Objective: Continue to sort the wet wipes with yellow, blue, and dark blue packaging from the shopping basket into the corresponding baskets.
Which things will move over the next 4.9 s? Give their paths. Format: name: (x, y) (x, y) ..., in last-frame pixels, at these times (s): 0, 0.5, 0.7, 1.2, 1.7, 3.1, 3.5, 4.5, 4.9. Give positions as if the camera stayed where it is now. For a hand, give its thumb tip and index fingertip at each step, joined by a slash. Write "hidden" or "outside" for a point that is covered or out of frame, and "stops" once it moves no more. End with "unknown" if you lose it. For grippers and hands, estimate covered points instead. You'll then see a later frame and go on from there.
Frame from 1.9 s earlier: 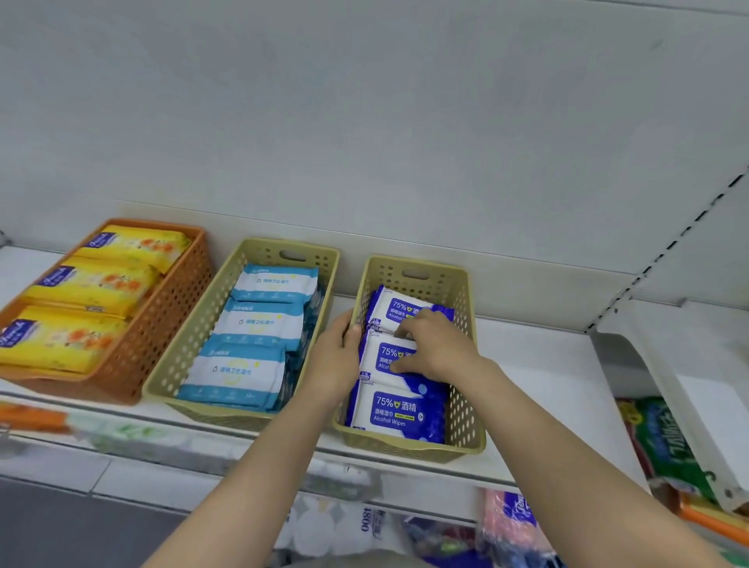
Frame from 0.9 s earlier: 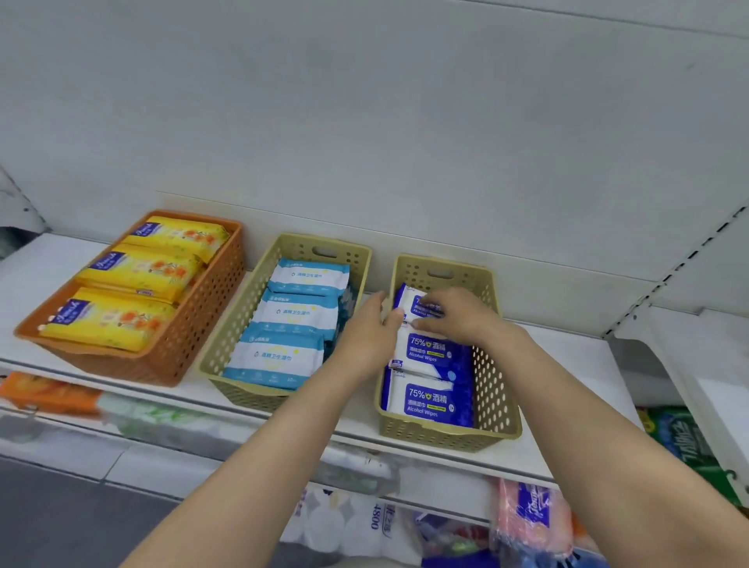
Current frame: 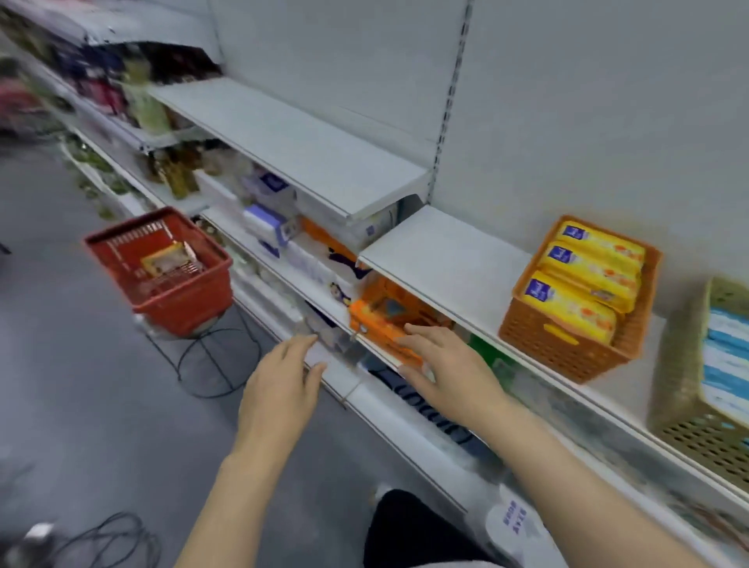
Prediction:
yellow wet wipes pack: (164, 258) (164, 258) (164, 258) (164, 258) (164, 258) (182, 283) (169, 261) (190, 287) (156, 212)
dark blue alcohol wipes pack: hidden (195, 260) (195, 260) (195, 260) (195, 260) (191, 274) (172, 253) (188, 267) (174, 241)
left hand: (321, 362)/(313, 333) (168, 247)/(164, 235) (145, 224)/(143, 216) (116, 225)/(119, 223) (144, 248)/(142, 247) (175, 283)/(170, 286) (148, 260)/(145, 257) (188, 298)/(185, 299) (152, 227)/(155, 219)
right hand: (401, 367)/(397, 336) (220, 240)/(217, 228) (183, 220)/(182, 210) (149, 232)/(160, 232) (172, 262)/(188, 256) (190, 274)/(196, 278) (173, 254)/(178, 255) (186, 267)/(192, 269) (176, 240)/(187, 235)

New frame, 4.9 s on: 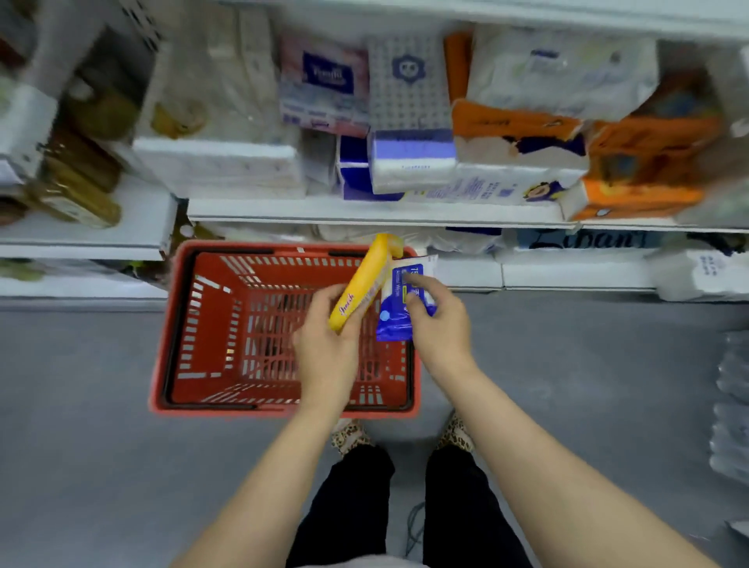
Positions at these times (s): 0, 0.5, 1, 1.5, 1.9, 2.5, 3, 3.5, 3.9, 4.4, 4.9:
yellow wet wipes pack: (364, 282) (612, 216) outside outside outside outside outside outside outside outside outside
dark blue alcohol wipes pack: (406, 299) (616, 248) outside outside outside outside outside outside outside outside outside
left hand: (360, 309)/(351, 293) (626, 201)/(584, 129) outside outside outside outside outside outside outside outside outside
right hand: (412, 295)/(407, 272) (642, 208)/(608, 217) outside outside outside outside outside outside outside outside outside

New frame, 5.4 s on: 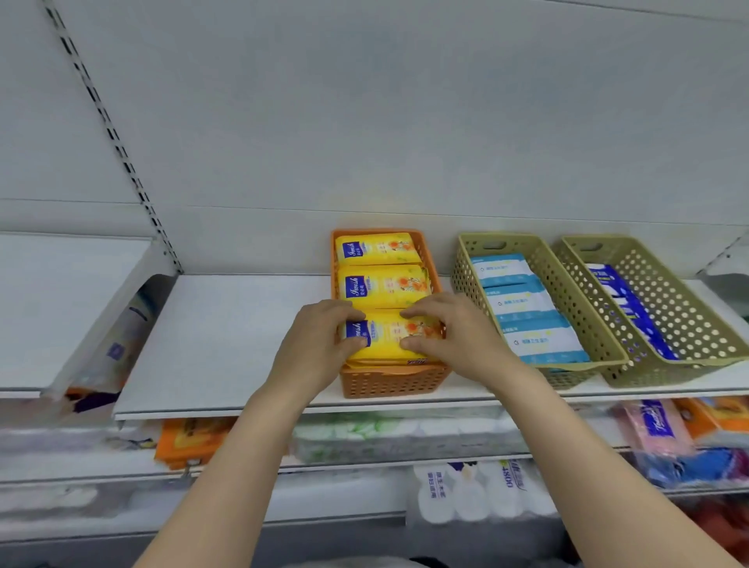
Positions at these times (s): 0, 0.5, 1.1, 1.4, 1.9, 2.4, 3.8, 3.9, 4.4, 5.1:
left hand: (363, 336)/(363, 312) (375, 338)/(361, 302) (376, 280)/(361, 258) (378, 275)/(360, 248) (381, 296)/(362, 266) (374, 297)/(350, 269) (522, 280)/(503, 249) (509, 275)/(487, 250) (486, 276)/(473, 256) (486, 276)/(473, 255)
right hand: (402, 342)/(403, 312) (407, 334)/(404, 301) (398, 263)/(395, 243) (395, 263)/(392, 245) (390, 296)/(393, 263) (413, 289)/(422, 272) (545, 283)/(544, 265) (536, 292)/(531, 271) (499, 282)/(485, 264) (510, 309)/(500, 283)

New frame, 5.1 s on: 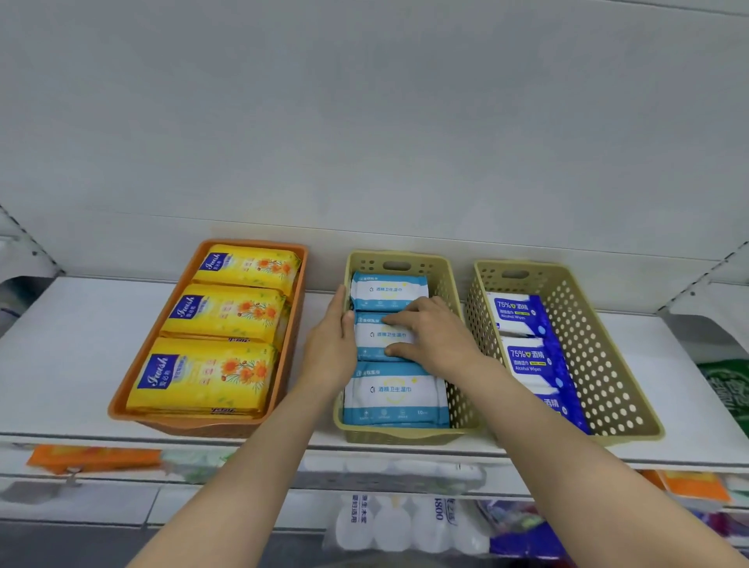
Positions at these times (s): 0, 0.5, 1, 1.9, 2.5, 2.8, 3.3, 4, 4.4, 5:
left hand: (351, 307)/(345, 280) (351, 326)/(346, 296) (351, 326)/(350, 295) (361, 323)/(353, 294) (504, 318)/(489, 286) (504, 314)/(489, 283) (506, 315)/(491, 283) (507, 316)/(492, 285) (507, 327)/(491, 293) (507, 327)/(490, 294)
right hand: (382, 346)/(385, 312) (394, 396)/(387, 351) (391, 370)/(391, 327) (394, 382)/(396, 346) (515, 322)/(512, 296) (515, 318)/(504, 290) (515, 330)/(504, 289) (514, 320)/(513, 287) (520, 365)/(514, 327) (527, 409)/(505, 343)

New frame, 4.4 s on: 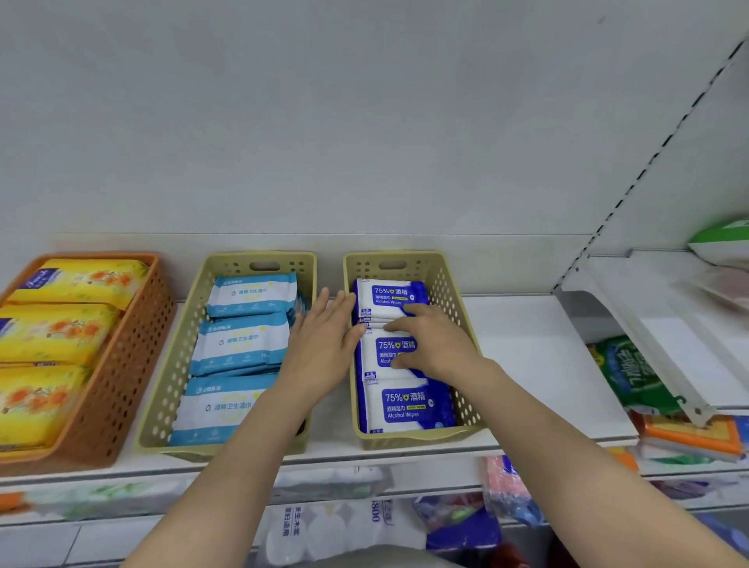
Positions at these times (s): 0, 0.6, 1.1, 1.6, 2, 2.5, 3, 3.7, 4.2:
dark blue alcohol wipes pack: (392, 297) (392, 297) (392, 297) (392, 297) (392, 297) (392, 297) (390, 298) (415, 331) (412, 401)
left hand: (362, 322)/(351, 287) (362, 322)/(351, 288) (362, 323)/(350, 288) (363, 323)/(352, 288) (363, 323)/(350, 288) (362, 322)/(349, 288) (362, 322)/(351, 288) (366, 345)/(354, 300) (363, 357)/(350, 312)
right hand: (389, 360)/(387, 320) (388, 406)/(371, 339) (389, 409)/(372, 339) (398, 362)/(386, 331) (397, 373)/(393, 329) (397, 374)/(399, 351) (382, 312)/(390, 275) (418, 322)/(417, 313) (406, 392)/(396, 370)

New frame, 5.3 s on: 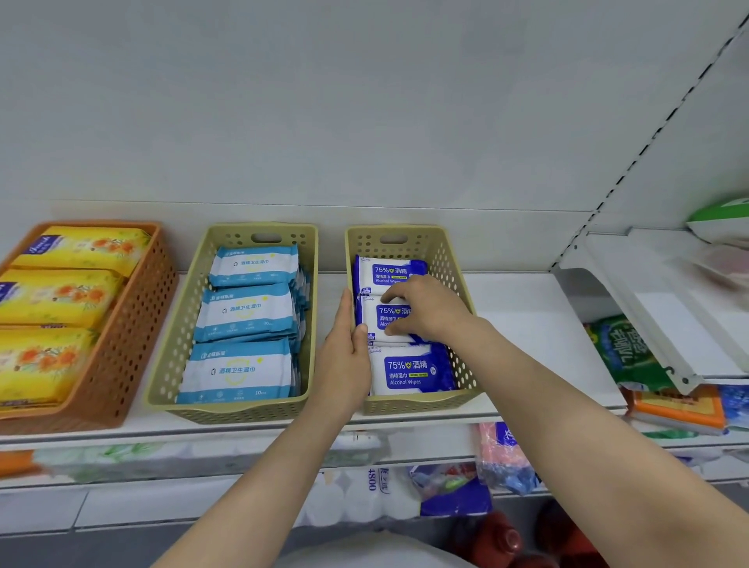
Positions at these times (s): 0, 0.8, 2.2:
right hand: (385, 329)/(383, 296) (392, 358)/(384, 306) (406, 337)/(399, 302)

